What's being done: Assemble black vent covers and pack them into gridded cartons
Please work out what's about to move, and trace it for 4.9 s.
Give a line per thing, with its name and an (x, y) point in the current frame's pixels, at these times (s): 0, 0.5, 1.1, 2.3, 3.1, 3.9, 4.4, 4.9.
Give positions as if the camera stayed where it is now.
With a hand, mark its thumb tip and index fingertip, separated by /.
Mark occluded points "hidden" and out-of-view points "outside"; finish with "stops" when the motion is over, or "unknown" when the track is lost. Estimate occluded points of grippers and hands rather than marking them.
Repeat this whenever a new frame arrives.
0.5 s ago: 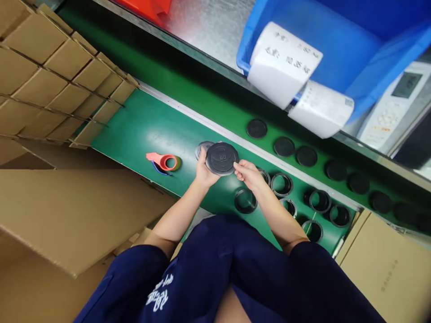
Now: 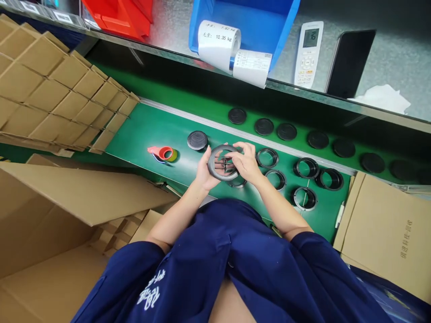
black round vent cover: (224, 162) (232, 172) (236, 168) (235, 146) stops
black round vent cover: (237, 116) (237, 116) (237, 116) (225, 111) (226, 163) (228, 190) (235, 171) (223, 167)
left hand: (209, 146)/(227, 146) (219, 157)/(239, 160) (233, 163)/(239, 169) (214, 148)/(215, 151) (211, 152)/(226, 154) (223, 181)/(234, 184) (212, 185)/(213, 186) (226, 180)/(230, 173)
right hand: (232, 157)/(224, 156) (257, 166)/(237, 163) (231, 178)/(237, 154) (223, 101)/(227, 108) (233, 157)/(226, 158) (226, 206)/(228, 179) (226, 176)/(229, 162) unknown

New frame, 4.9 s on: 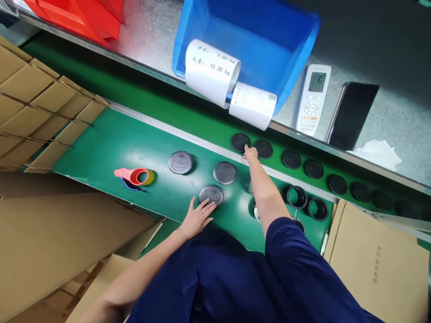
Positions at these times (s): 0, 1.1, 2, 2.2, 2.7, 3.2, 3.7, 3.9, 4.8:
black round vent cover: (211, 196) (194, 188) stops
black round vent cover: hidden (233, 218) (246, 204) (257, 183) (252, 179) stops
black round vent cover: (263, 149) (263, 149) (263, 149) (263, 149) (263, 149) (246, 149) (243, 203) (248, 216) (266, 208)
left hand: (215, 219)/(219, 208) (220, 213)/(243, 215) (237, 205)/(246, 206) (229, 199)/(237, 201) (221, 191)/(229, 196) (226, 175)/(228, 173) (233, 193)/(249, 194) (239, 206)/(257, 210) (247, 214)/(249, 214)

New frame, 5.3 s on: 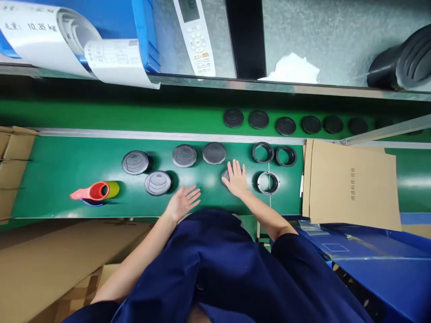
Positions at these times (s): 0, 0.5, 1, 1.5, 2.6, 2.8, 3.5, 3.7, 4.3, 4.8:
black round vent cover: (230, 177) (227, 178) (197, 193) stops
black round vent cover: (233, 118) (228, 116) (199, 168) (196, 193) (263, 150) (259, 153) (245, 155) stops
black round vent cover: (259, 119) (259, 119) (259, 119) (259, 119) (259, 119) (259, 119) (244, 114) (232, 120) (218, 174) (231, 189)
left hand: (185, 187)/(195, 189) (225, 189)/(234, 178) (176, 163)/(196, 159) (171, 187)/(194, 184) (207, 171)/(216, 171) (205, 169)/(214, 171) (204, 160)/(210, 160) (202, 150)/(207, 149) (204, 166)/(217, 164) (214, 178)/(234, 184)
right hand: (223, 176)/(228, 163) (231, 112)/(237, 121) (213, 173)/(216, 178) (202, 194)/(195, 187) (248, 159)/(263, 141) (247, 159)/(260, 143) (248, 112)/(254, 116) (233, 120)/(243, 128) (227, 171)/(220, 165) (254, 193)/(239, 177)

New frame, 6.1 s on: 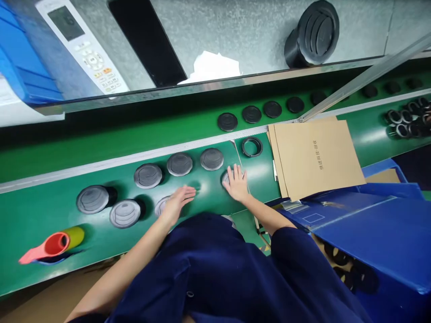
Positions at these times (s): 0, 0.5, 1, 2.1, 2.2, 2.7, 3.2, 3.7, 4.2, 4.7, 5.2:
black round vent cover: (162, 207) (162, 207) (162, 207) (162, 207) (162, 207) (162, 207) (162, 207) (140, 285) outside outside outside
black round vent cover: (230, 179) (200, 194) (199, 198) (199, 198) (199, 198) (199, 198) (200, 194) (174, 216) outside outside outside
black round vent cover: (227, 122) (223, 122) (183, 168) (197, 177) (206, 172) (257, 147) (253, 151) (261, 146) stops
left hand: (191, 190)/(196, 192) (202, 201)/(209, 191) (161, 159)/(176, 155) (189, 165)/(203, 163) (198, 162)/(209, 160) (194, 172)/(197, 174) (206, 211)/(210, 187) (136, 318)/(110, 294) outside outside outside
right hand: (223, 184)/(227, 170) (226, 119)/(229, 122) (190, 166)/(195, 164) (197, 203)/(194, 170) (205, 190)/(206, 157) (243, 144)/(255, 130) (233, 149)/(245, 135) (169, 239)/(150, 224) outside outside outside

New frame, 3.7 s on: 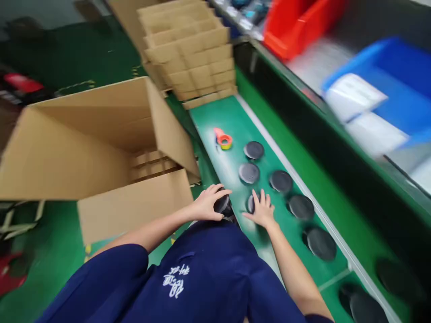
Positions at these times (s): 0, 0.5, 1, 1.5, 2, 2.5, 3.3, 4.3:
black round vent cover: (254, 150) (254, 150) (254, 150) (254, 150) (254, 150) (254, 150) (254, 150) (237, 183)
black round vent cover: (249, 172) (249, 172) (249, 172) (249, 172) (249, 172) (249, 172) (249, 172) (205, 190)
black round vent cover: (223, 205) (107, 168) (129, 161) (136, 161) stops
black round vent cover: (253, 204) (159, 196) (144, 158) (150, 159) stops
left hand: (220, 219)/(230, 194) (111, 169)/(99, 161) (131, 162)/(125, 154) (138, 162)/(136, 156) (139, 162)/(138, 159) (141, 162)/(136, 159) (131, 154)/(135, 155) (189, 193)/(210, 171)
right hand: (246, 212)/(253, 192) (145, 200)/(142, 175) (136, 164)/(134, 152) (141, 164)/(140, 152) (149, 154)/(156, 152) (160, 156)/(161, 153) unknown

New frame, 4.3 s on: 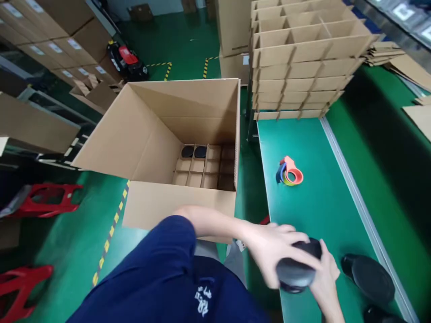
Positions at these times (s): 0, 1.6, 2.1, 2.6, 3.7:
black round vent cover: (312, 249) (225, 153) stops
black round vent cover: (370, 279) (370, 279) (370, 279) (370, 279) (186, 162)
black round vent cover: (295, 272) (212, 152) stops
black round vent cover: (383, 317) hidden hidden outside (213, 188)
left hand: (283, 279)/(326, 259) (213, 156)/(214, 151) (217, 155)/(217, 151) (235, 208)/(243, 212) (183, 173)/(187, 154)
right hand: (292, 261)/(312, 235) (218, 154)/(226, 150) (200, 153)/(206, 158) (362, 284)/(388, 287) (196, 192)/(206, 165)

